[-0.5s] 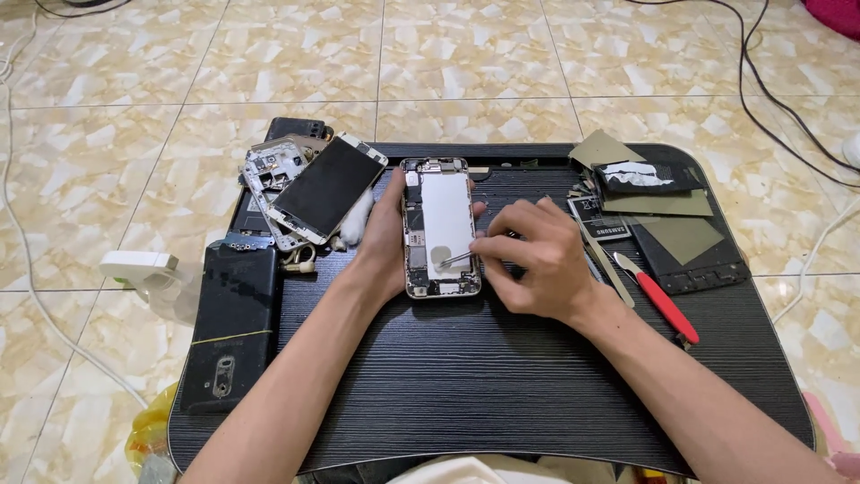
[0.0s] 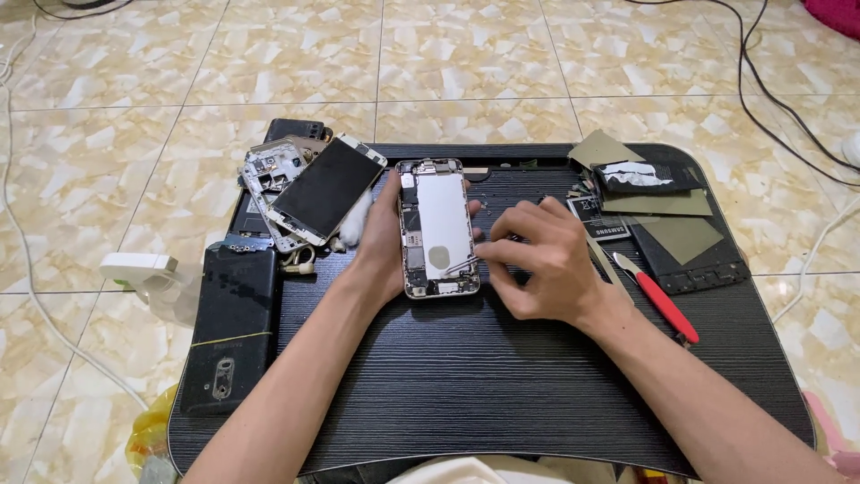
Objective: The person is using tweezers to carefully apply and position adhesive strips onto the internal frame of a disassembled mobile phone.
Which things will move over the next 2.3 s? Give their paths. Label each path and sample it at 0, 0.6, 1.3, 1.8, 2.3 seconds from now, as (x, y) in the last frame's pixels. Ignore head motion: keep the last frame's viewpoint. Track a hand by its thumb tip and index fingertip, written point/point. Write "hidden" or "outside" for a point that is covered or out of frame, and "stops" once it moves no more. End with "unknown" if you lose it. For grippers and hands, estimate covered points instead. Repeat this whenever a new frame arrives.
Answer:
metal tweezers: (464, 262) (481, 248) (476, 242) (487, 231) (480, 233)
right hand: (487, 247)/(483, 260) (507, 235)/(502, 249) (503, 231)/(497, 243) (509, 223)/(509, 235) (502, 225)/(496, 232)

